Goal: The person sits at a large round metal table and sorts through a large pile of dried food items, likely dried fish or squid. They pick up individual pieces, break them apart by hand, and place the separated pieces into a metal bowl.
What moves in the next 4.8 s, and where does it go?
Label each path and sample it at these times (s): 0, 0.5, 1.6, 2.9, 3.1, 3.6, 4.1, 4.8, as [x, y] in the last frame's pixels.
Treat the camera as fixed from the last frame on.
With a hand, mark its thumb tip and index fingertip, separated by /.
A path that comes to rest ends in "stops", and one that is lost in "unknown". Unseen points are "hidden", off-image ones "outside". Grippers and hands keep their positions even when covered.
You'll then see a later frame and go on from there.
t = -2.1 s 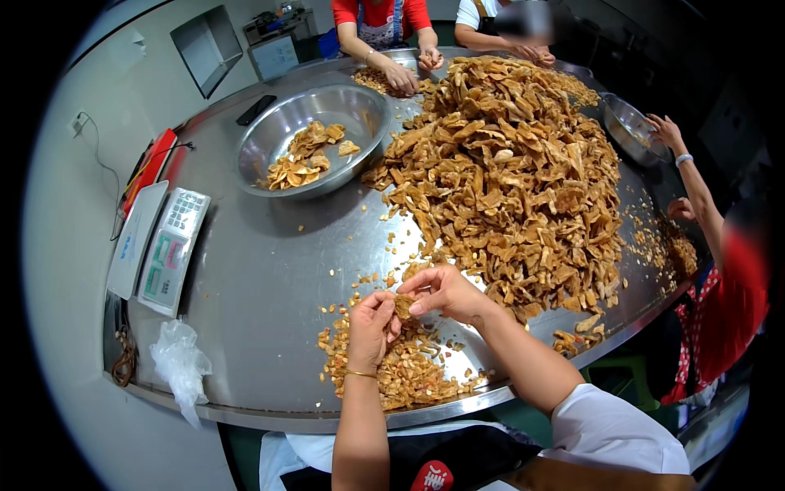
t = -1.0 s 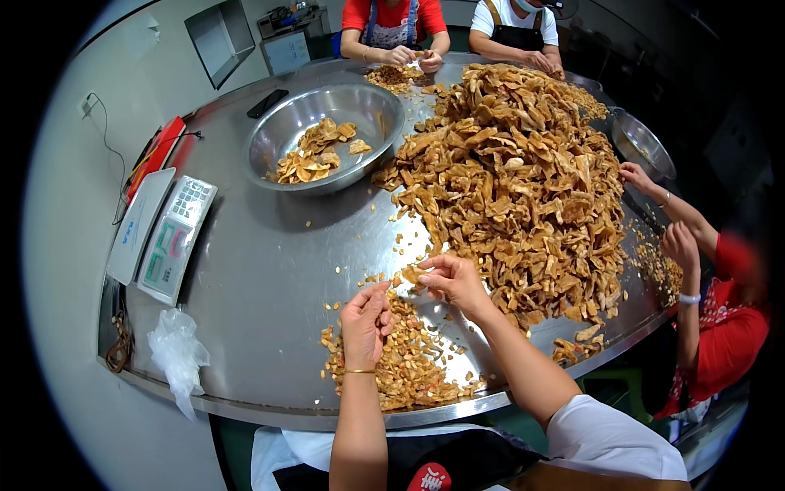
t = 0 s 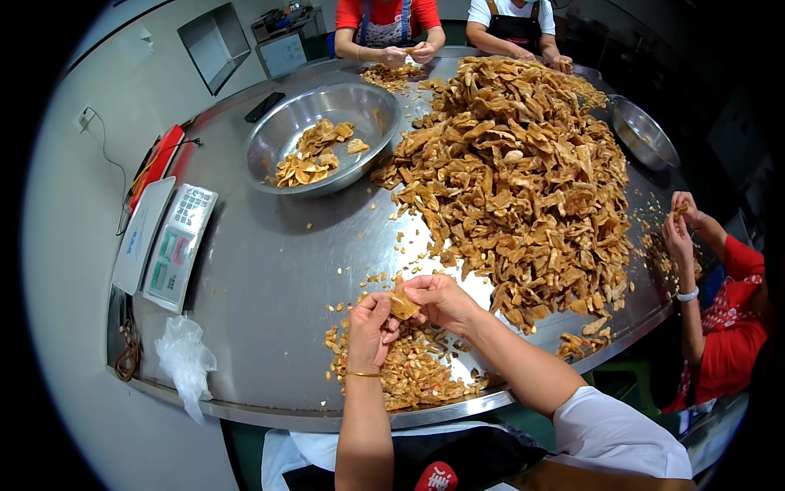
flat golden dried slice: [402, 304] [377, 327] hidden [386, 349] hidden hidden hidden [388, 346]
left hand: [382, 297]/[393, 298] [362, 293]/[377, 298] [403, 301]/[398, 291] [403, 308]/[396, 289] [402, 303]/[396, 288] [411, 308]/[405, 297] [414, 309]/[411, 303] [393, 299]/[394, 295]
right hand: [407, 288]/[398, 290] [388, 319]/[379, 309] [423, 293]/[416, 290] [414, 286]/[414, 307] [407, 294]/[414, 292] [419, 283]/[416, 292] [412, 282]/[413, 285] [407, 292]/[412, 283]

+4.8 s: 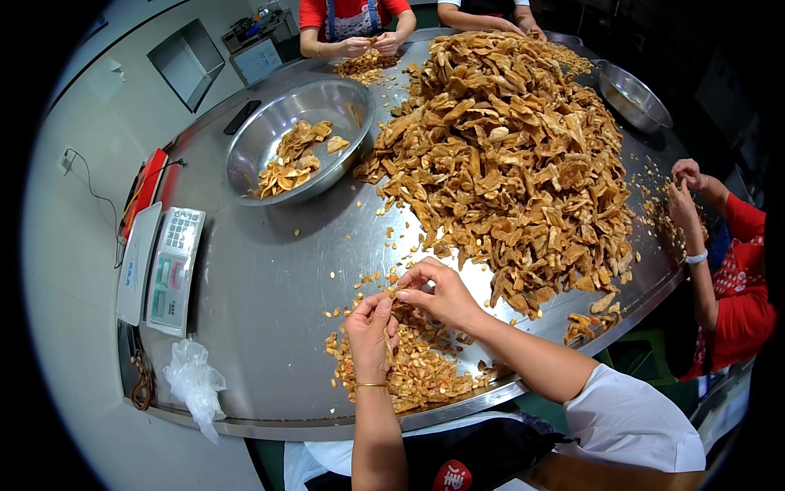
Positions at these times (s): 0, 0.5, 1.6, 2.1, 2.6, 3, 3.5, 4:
reddish seedy dried slice: [394, 295] [402, 297] [411, 305] [418, 298] [423, 292] [422, 296] [401, 297] [411, 306]
left hand: [388, 299]/[389, 295] [396, 303]/[392, 297] [402, 303]/[400, 296] [407, 298]/[405, 293] [412, 296]/[412, 291] [409, 300]/[409, 296] [401, 299]/[399, 300] [402, 305]/[399, 308]
right hand: [402, 290]/[406, 279] [405, 286]/[405, 284] [402, 280]/[405, 290] [412, 268]/[411, 280] [422, 264]/[417, 272] [416, 265]/[412, 279] [404, 293]/[408, 287] [408, 289]/[410, 284]

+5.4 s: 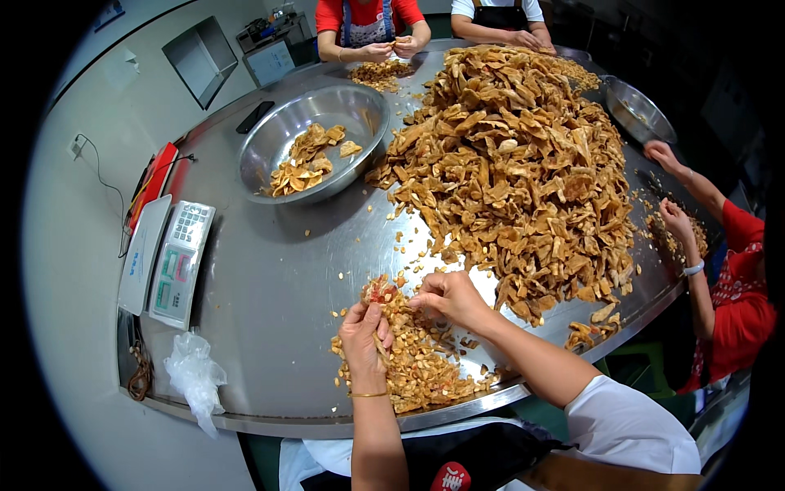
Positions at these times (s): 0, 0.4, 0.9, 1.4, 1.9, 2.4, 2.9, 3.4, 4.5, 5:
flat golden dried slice: [380, 346] [385, 351] [392, 358] [394, 353] [395, 348] [387, 338] hidden hidden hidden hidden
reddish seedy dried slice: [378, 295] [405, 288] [409, 309] [391, 297] [395, 298] [390, 289] [393, 295] [394, 298] [407, 304] [408, 310]
left hand: [372, 303]/[374, 303] [410, 312]/[385, 285] [399, 310]/[400, 302] [391, 302]/[380, 298] [395, 304]/[387, 297] [376, 299]/[377, 295] [392, 304]/[386, 299] [395, 301]/[386, 297] [392, 302]/[387, 304] [391, 301]/[392, 301]
right hand: [417, 304]/[421, 300] [418, 288]/[416, 285] [418, 296]/[414, 302] [400, 303]/[401, 289] [421, 270]/[416, 275] [408, 299]/[409, 290] [405, 302]/[403, 294] [420, 300]/[411, 293] [414, 297]/[406, 290] [415, 297]/[410, 281]

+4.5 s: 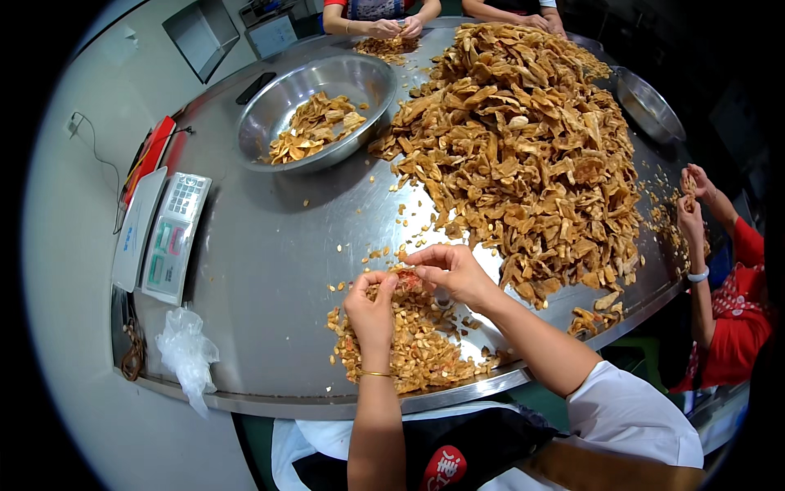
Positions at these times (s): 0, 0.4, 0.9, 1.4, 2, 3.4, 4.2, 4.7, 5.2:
flat golden dried slice: hidden hidden hidden hidden hidden hidden [373, 308] [367, 295] [400, 279]
reddish seedy dried slice: [408, 280] [409, 286] [404, 274] [408, 283] [409, 269] [414, 270] [397, 277] [383, 283] [402, 272]
left hand: [392, 277]/[387, 279] [391, 275]/[392, 276] [405, 281]/[399, 275] [396, 277]/[396, 277] [374, 272]/[389, 282] [416, 276]/[405, 286] [320, 284]/[351, 259] [314, 295]/[332, 250] [378, 277]/[352, 256]
right hand: [415, 272]/[407, 265] [417, 272]/[413, 255] [414, 271]/[416, 252] [413, 275]/[417, 253] [425, 262]/[421, 248] [426, 264]/[431, 248] [409, 276]/[404, 257] [369, 301]/[378, 256] [399, 300]/[388, 244]

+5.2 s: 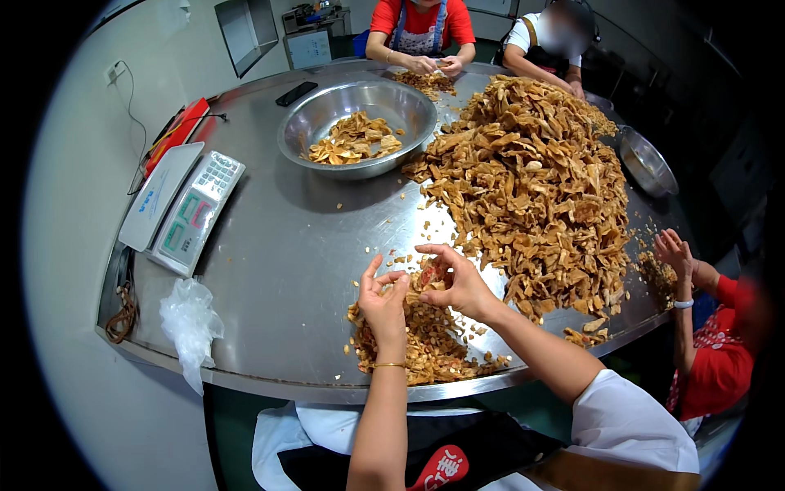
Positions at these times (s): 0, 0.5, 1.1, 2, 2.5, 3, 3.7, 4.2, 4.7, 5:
flat golden dried slice: [426, 280] [436, 264] hidden hidden hidden hidden hidden hidden hidden hidden
small brown dried piece: hidden hidden hidden hidden hidden hidden hidden [459, 246] [436, 274] [426, 271]
left hand: [404, 277]/[382, 257] [396, 274]/[387, 267] [407, 281]/[403, 264] [395, 288]/[396, 266] [346, 243]/[354, 245] [308, 248]/[309, 250] [375, 282]/[368, 265] [379, 270]/[373, 254] [424, 274]/[419, 261] [401, 269]/[398, 259]
right hand: [422, 298]/[419, 249] [437, 253]/[430, 239] [350, 244]/[347, 233] [406, 242]/[378, 243] [399, 247]/[368, 249] [370, 300]/[348, 279] [411, 294]/[407, 278] [464, 257]/[458, 245] [444, 260]/[441, 257] [436, 272]/[436, 257]

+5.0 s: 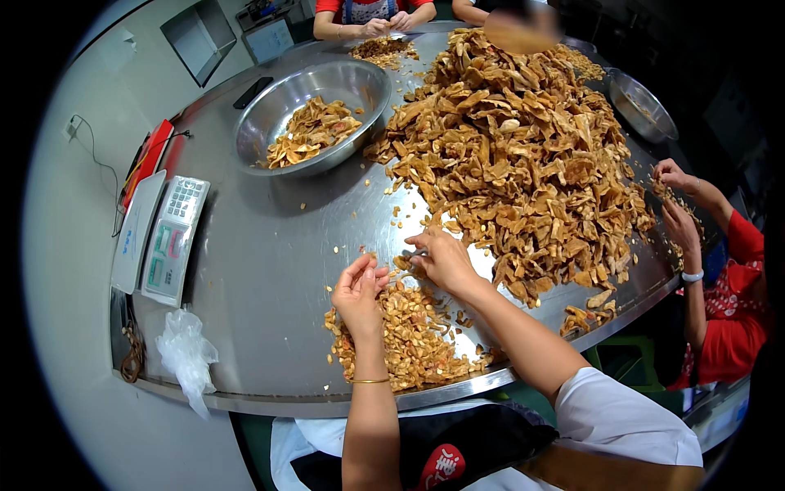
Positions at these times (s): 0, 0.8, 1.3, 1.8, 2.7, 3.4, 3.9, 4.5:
small brown dried piece: [404, 261] [393, 269] [393, 269] [393, 267] [414, 253] [410, 272] [386, 282] [398, 259]
left hand: [373, 267]/[369, 255] [387, 270]/[383, 265] [387, 271]/[384, 266] [381, 272]/[379, 268] [367, 271]/[367, 269] [403, 280]/[400, 280] [370, 276]/[380, 281] [395, 293]/[389, 276]
right hand: [414, 262]/[412, 245] [395, 262]/[395, 265] [397, 260]/[400, 264] [400, 260]/[392, 249] [412, 264]/[412, 252] [416, 265]/[414, 269] [400, 282]/[389, 274] [406, 264]/[404, 254]

